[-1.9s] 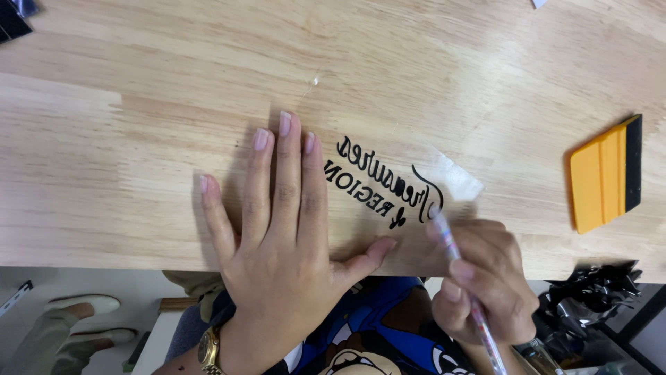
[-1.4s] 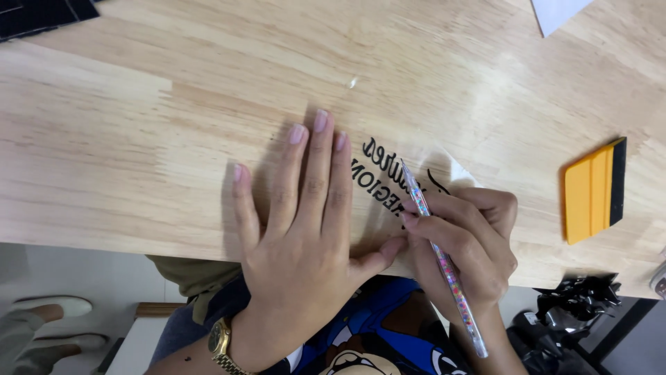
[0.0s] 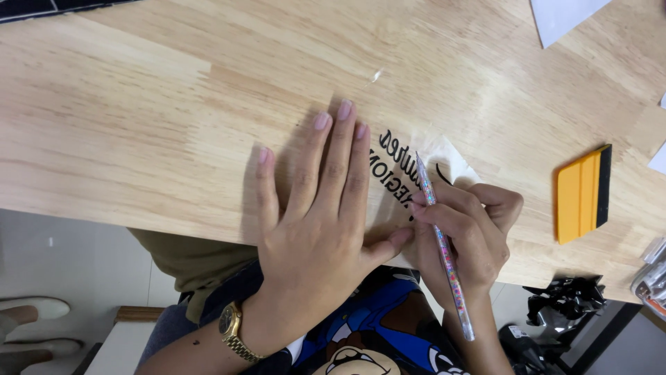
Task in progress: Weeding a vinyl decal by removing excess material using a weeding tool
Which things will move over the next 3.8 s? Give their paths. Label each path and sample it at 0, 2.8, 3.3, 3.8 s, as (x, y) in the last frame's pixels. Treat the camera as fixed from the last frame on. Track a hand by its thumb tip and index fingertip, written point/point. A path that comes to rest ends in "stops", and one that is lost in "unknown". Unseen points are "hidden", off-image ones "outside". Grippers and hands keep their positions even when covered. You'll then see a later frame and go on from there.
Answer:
glittery pen-style weeding tool: (444, 248) outside outside (591, 372)
right hand: (423, 196)/(420, 217) (595, 332)/(605, 343) (600, 332)/(610, 342) (575, 325)/(589, 335)

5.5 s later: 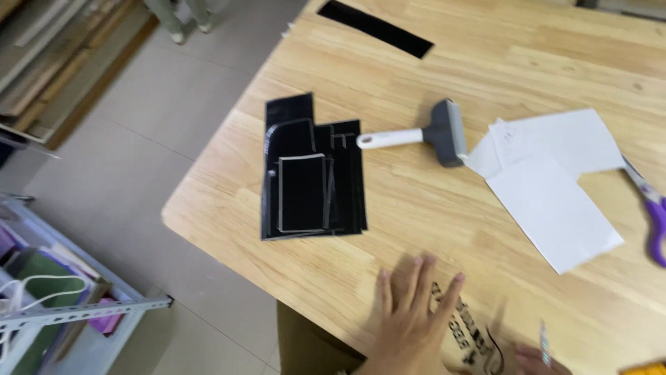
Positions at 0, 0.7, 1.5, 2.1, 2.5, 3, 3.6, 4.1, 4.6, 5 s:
glittery pen-style weeding tool: hidden outside (488, 366) (485, 366) (489, 368) (487, 371) (486, 368) (488, 373) (496, 374) (491, 369)
left hand: (471, 372)/(459, 272) (470, 366)/(456, 276) (471, 344)/(447, 272) (470, 348)/(445, 271) (469, 351)/(444, 270) (470, 346)/(443, 270) (472, 341)/(443, 270) (475, 343)/(442, 269) (470, 354)/(442, 270) (475, 346)/(442, 269)

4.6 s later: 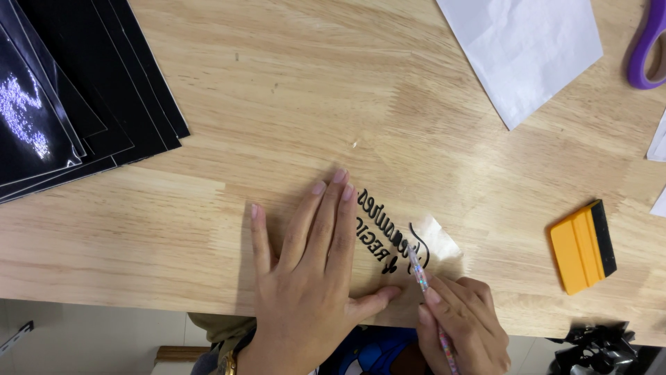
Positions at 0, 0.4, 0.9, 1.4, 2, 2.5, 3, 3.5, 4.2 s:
glittery pen-style weeding tool: (435, 314) (430, 315) (430, 315) (437, 311) (436, 324) (440, 321) (442, 322) (477, 323) (438, 283)
left hand: (398, 283)/(351, 191) (405, 277)/(350, 190) (402, 277)/(350, 190) (397, 281)/(350, 190) (403, 283)/(351, 191) (409, 282)/(353, 189) (408, 283)/(356, 189) (416, 286)/(355, 192) (417, 286)/(360, 192)
right hand: (418, 305)/(424, 294) (415, 306)/(418, 297) (416, 303)/(418, 295) (421, 298)/(429, 290) (419, 304)/(423, 299) (420, 297)/(426, 297) (426, 299)/(432, 297) (447, 334)/(456, 314) (423, 243)/(418, 249)

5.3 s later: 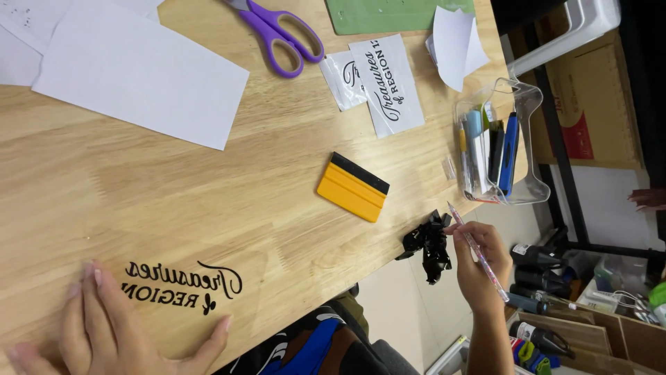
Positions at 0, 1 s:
glittery pen-style weeding tool: (479, 253) (493, 252)
right hand: (458, 233)/(459, 234) (475, 240)/(478, 236)

